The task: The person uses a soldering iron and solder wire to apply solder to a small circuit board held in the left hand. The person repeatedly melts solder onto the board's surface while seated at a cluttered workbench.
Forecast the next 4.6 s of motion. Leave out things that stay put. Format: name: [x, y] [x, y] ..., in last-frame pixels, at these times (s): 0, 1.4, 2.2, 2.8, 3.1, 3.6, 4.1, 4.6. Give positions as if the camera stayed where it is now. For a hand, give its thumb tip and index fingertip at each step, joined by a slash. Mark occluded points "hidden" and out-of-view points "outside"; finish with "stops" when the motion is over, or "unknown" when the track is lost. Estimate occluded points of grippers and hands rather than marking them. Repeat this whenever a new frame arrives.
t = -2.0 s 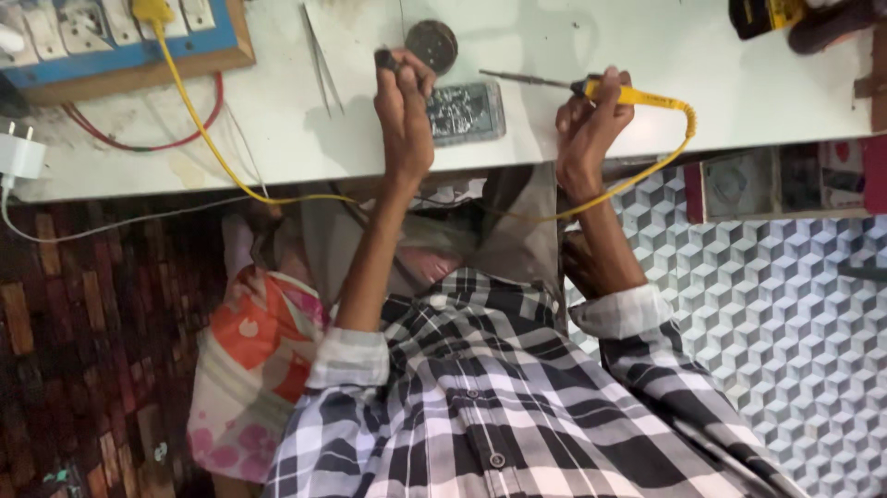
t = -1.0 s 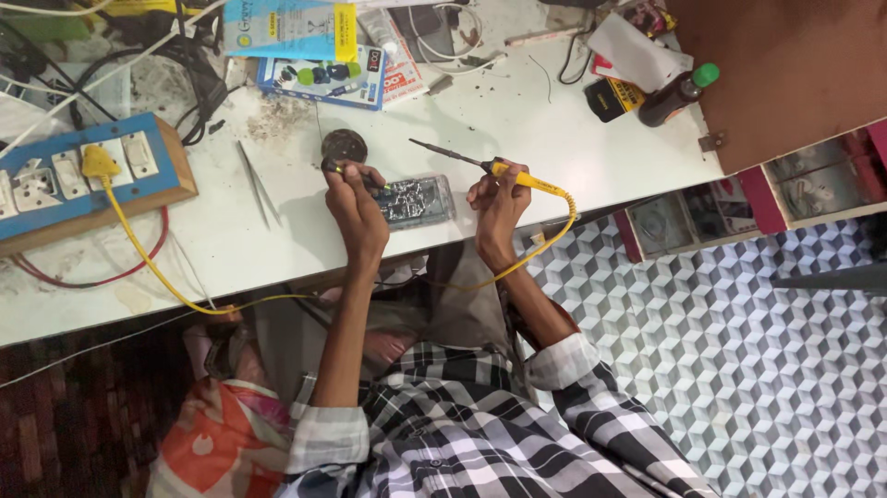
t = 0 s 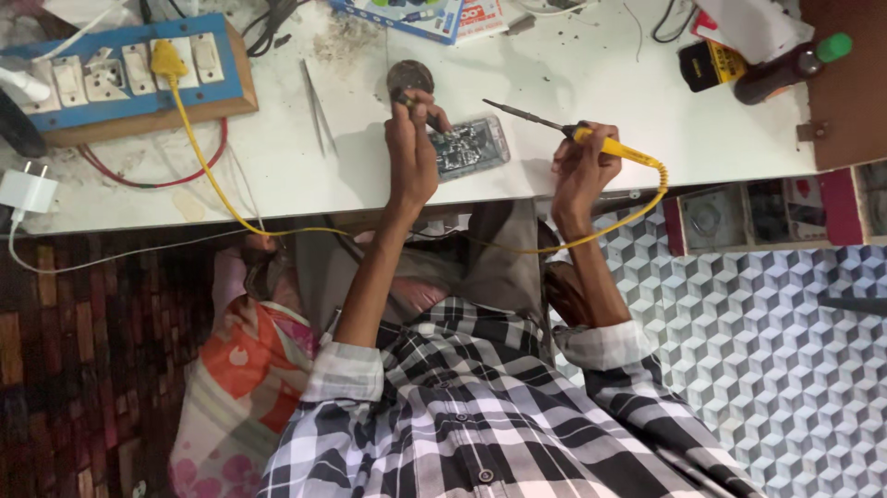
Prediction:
yellow soldering iron: [581, 134] [579, 146] [577, 150] [588, 139] [591, 135] [572, 152] stops
small black and green screwdriver: [416, 107] [408, 104] [411, 104] [418, 109] [444, 89] [429, 97] stops
left hand: [420, 102]/[434, 102] [414, 99]/[427, 103] [414, 102]/[426, 103] [429, 108]/[436, 112] [455, 98]/[457, 104] [435, 98]/[449, 101] stops
right hand: [602, 126]/[587, 133] [605, 127]/[589, 145] [601, 132]/[583, 147] [603, 136]/[601, 138] [595, 136]/[598, 135] [599, 134]/[586, 152] stops

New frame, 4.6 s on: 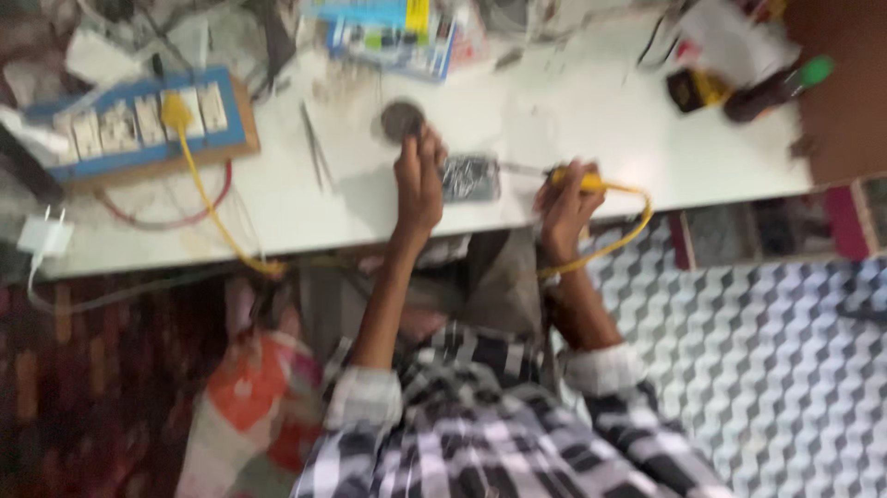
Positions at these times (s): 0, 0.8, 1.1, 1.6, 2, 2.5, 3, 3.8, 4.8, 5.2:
right hand: [576, 163]/[564, 180] [575, 164]/[562, 178] [576, 162]/[566, 178] [578, 163]/[568, 176] [567, 153]/[564, 175] [561, 156]/[558, 174] [557, 158]/[560, 179] [561, 158]/[562, 178] [572, 158]/[567, 175] [563, 150]/[558, 171]

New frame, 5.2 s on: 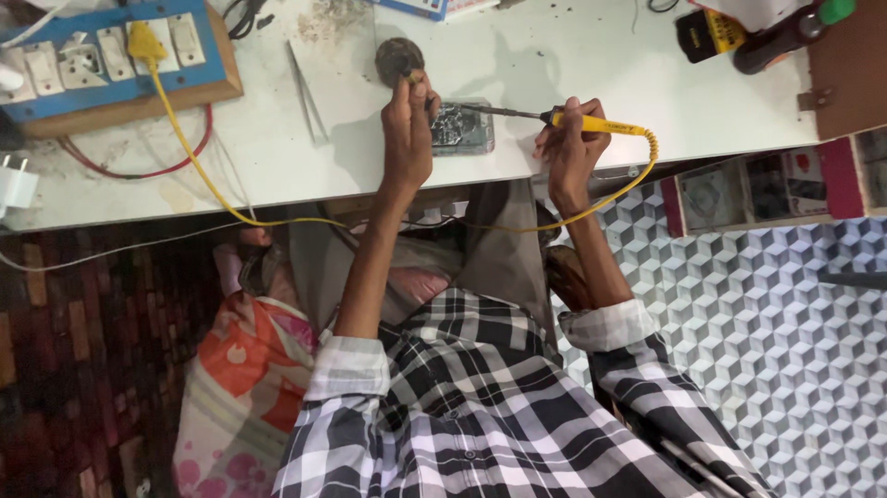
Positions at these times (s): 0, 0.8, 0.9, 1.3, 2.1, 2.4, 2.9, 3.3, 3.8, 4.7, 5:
yellow soldering iron: [557, 119] [537, 118] [538, 117] [545, 117] [544, 117] [539, 114] [546, 115] [540, 114] [542, 112] [540, 114] [567, 103]
right hand: [574, 100]/[566, 123] [553, 98]/[550, 121] [554, 96]/[550, 120] [560, 96]/[557, 120] [558, 95]/[562, 121] [554, 94]/[556, 119] [561, 92]/[564, 117] [553, 92]/[556, 119] [556, 91]/[560, 118] [554, 92]/[558, 120] [586, 87]/[570, 110]

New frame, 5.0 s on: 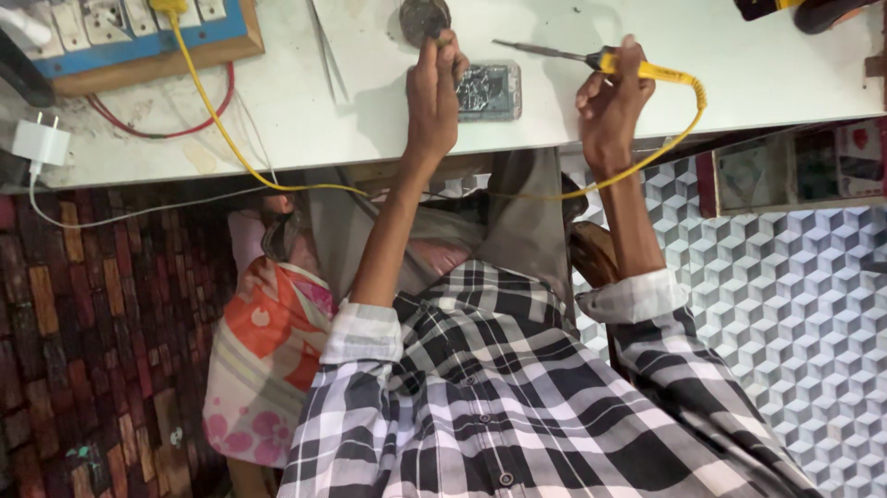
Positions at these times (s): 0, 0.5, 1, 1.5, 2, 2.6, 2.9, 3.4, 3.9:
yellow soldering iron: [607, 62] [635, 70] [620, 76] [599, 91] [592, 93] [594, 92] [590, 87] stops
small black and green screwdriver: [438, 39] [438, 31] [431, 29] [431, 31] [429, 34] [431, 34] [434, 33] [450, 67] [450, 68]
left hand: [447, 45]/[460, 42] [451, 34]/[463, 35] [439, 34]/[455, 34] [439, 37]/[455, 39] [435, 40]/[453, 33] [437, 41]/[453, 38] [439, 39]/[454, 41] [436, 40]/[449, 45] [434, 43]/[449, 61]
right hand: [630, 45]/[610, 70] [674, 56]/[633, 85] [656, 61]/[615, 73] [620, 66]/[603, 89] [613, 70]/[600, 94] [616, 70]/[602, 91] [614, 69]/[594, 88] stops

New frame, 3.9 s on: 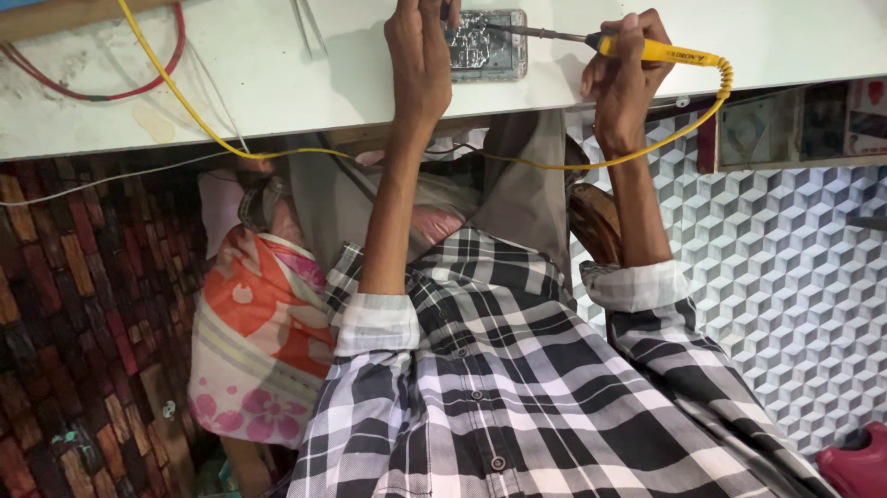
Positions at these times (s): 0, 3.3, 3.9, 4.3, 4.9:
right hand: [637, 21]/[611, 41] [632, 30]/[634, 46] [623, 31]/[618, 58] [634, 24]/[634, 36] [641, 20]/[626, 34]

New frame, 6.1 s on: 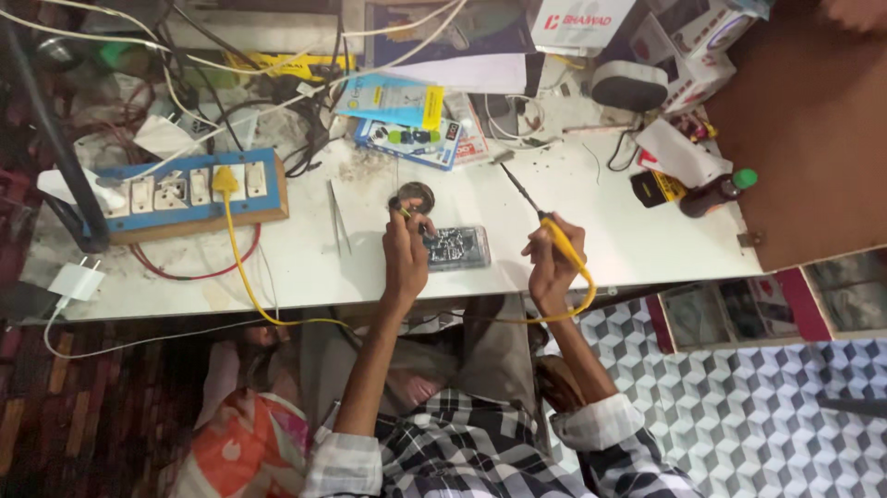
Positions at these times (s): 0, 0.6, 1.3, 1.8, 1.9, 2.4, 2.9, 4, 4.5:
yellow soldering iron: [549, 225] [538, 235] [535, 241] [534, 241] [531, 248] [530, 248] [531, 247] [539, 246] [544, 245]
left hand: [414, 213]/[419, 202] [416, 225]/[418, 198] [418, 227]/[393, 189] [412, 229]/[400, 195] [416, 232]/[403, 196] [426, 223]/[401, 193] [420, 221]/[402, 189] [423, 232]/[405, 197] [410, 227]/[398, 195]
right hand: [544, 228]/[552, 218] [545, 231]/[551, 230] [538, 235]/[541, 237] [549, 235]/[544, 249] [544, 236]/[540, 250] [546, 240]/[541, 249] [543, 241]/[544, 252] [537, 246]/[543, 243] [547, 251]/[547, 247]

